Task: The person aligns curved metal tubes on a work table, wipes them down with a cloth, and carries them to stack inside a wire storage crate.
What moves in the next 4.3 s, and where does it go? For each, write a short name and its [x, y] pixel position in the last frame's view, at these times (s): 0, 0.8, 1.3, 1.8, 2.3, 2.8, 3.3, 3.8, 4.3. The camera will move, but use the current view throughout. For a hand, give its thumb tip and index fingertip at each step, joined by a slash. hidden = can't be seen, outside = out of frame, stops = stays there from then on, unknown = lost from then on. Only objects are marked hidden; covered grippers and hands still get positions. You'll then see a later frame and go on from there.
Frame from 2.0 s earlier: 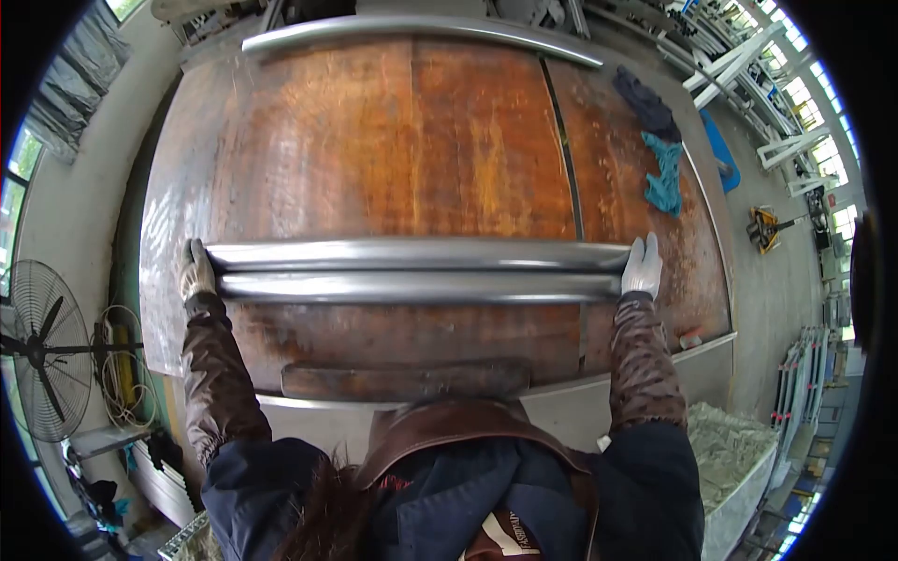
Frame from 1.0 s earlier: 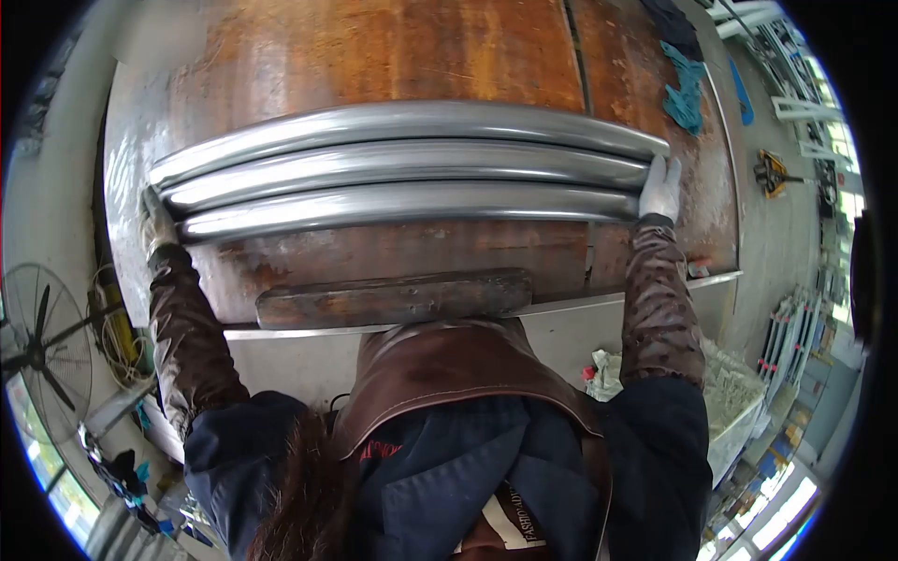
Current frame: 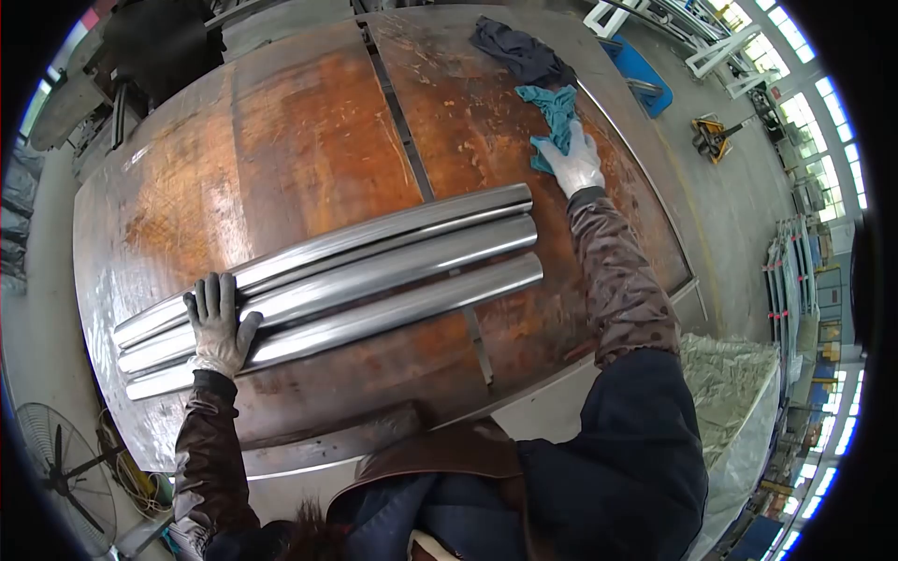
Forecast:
shiny steel tube: [316, 337] [353, 424] stops
shiny steel tube: [309, 296] [304, 270] [275, 282] [205, 289] [187, 254] [243, 229] [280, 185] [292, 219] [319, 320]
shiny steel tube: [303, 257] [302, 241] [287, 240] [254, 212] [271, 180] [289, 187] [286, 164] [295, 201] [317, 284]
teal cloth: [553, 123] [454, 182] [332, 217] [219, 215] [116, 272] [397, 140] [303, 138] [425, 117] [585, 167]
left hand: [253, 317]/[226, 278] [234, 248]/[220, 224] [232, 282]/[216, 254] [162, 255]/[149, 231] [118, 331]/[104, 312] [180, 241]/[171, 217] [213, 173]/[205, 160] [217, 192]/[215, 196] [239, 300]/[234, 289]
right hand: [545, 142]/[570, 122] [451, 227]/[439, 183] [364, 259]/[346, 220] [205, 294]/[183, 257] [109, 285]/[100, 272] [405, 155]/[403, 127] [292, 136]/[295, 123] [462, 103]/[463, 108] [649, 142]/[634, 116]

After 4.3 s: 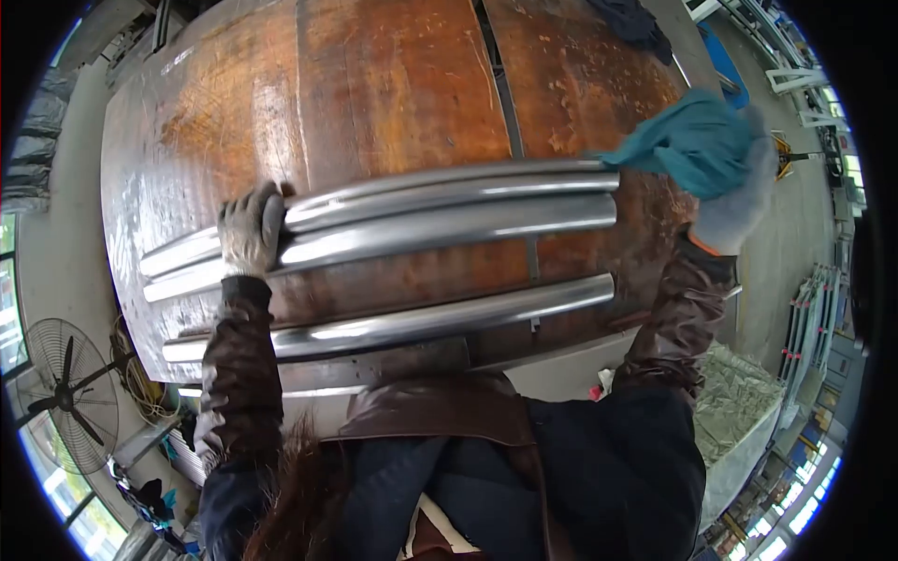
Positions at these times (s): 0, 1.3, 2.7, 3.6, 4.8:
shiny steel tube: [372, 236] [233, 192] [389, 224] [387, 268] [340, 454]
shiny steel tube: [368, 198] [220, 166] [387, 182] [388, 226] [317, 424]
teal cloth: [688, 144] [157, 179] [671, 138] stops
left hand: [285, 204]/[280, 193] [176, 301]/[153, 272] [283, 282]/[270, 268] [288, 300]/[261, 284] [246, 465]/[238, 437]
right hand: [758, 147]/[746, 115] [154, 244]/[131, 225] [608, 148]/[608, 134] [629, 218]/[611, 218] [652, 251]/[634, 232]

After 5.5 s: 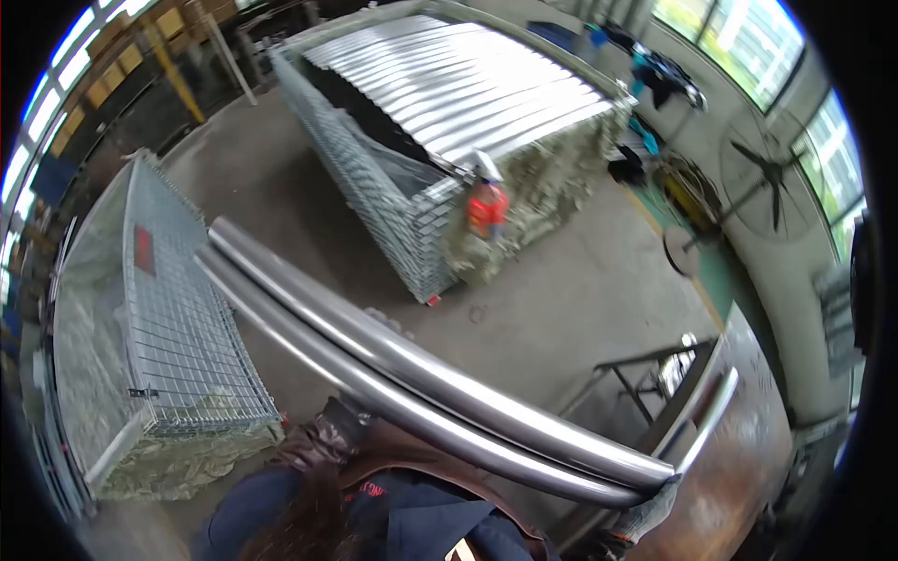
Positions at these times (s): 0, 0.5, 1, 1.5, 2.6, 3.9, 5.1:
shiny steel tube: [400, 408] [241, 271] [228, 166] [224, 117] [340, 65] [383, 43] hidden
shiny steel tube: [417, 374] [246, 244] [230, 154] [233, 108] [347, 64] [388, 42] hidden
left hand: [357, 359]/[381, 319] [182, 263]/[191, 241] [179, 209]/[186, 196] [191, 139]/[199, 133] [350, 50]/[353, 64] [361, 46]/[371, 51] [238, 122]/[248, 124]
right hand: [661, 490]/[658, 464] [508, 200]/[509, 212] [363, 67]/[374, 79] [351, 66]/[359, 79] [234, 115]/[239, 121] [338, 73]/[341, 80] [199, 160]/[205, 164]

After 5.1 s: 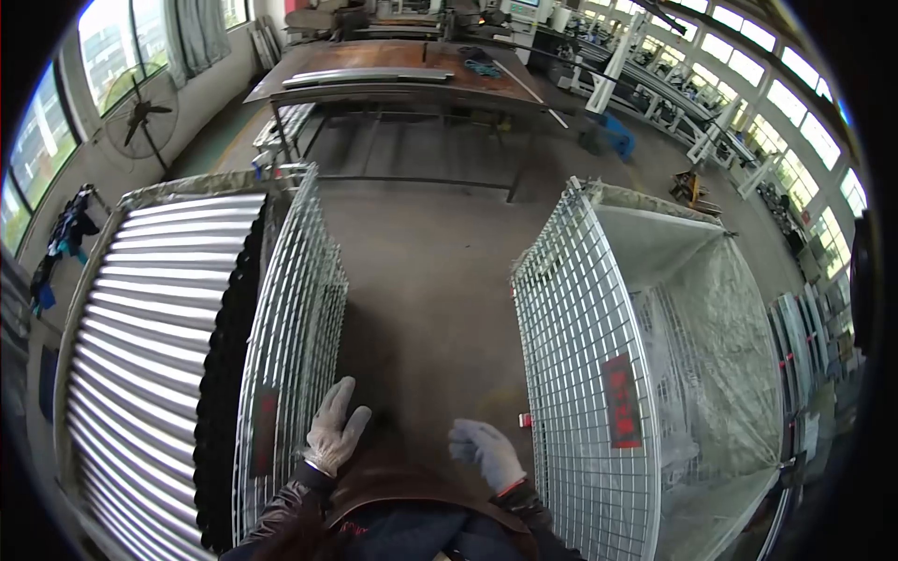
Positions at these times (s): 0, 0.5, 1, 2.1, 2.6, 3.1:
shiny steel tube: [358, 79] [358, 79] [358, 79] [358, 79] [357, 79] [364, 103]
shiny steel tube: [368, 72] [368, 72] [368, 72] [368, 72] [362, 71] [367, 91]
left hand: [365, 413]/[350, 381] [388, 241]/[378, 230] [418, 154]/[412, 147] [355, 86]/[349, 87] [335, 75]/[327, 77] [295, 84]/[288, 81]
right hand: [476, 427]/[467, 422] [497, 311]/[488, 312] [501, 212]/[495, 212] [446, 83]/[446, 85] [441, 69]/[445, 72] [446, 68]/[453, 74]

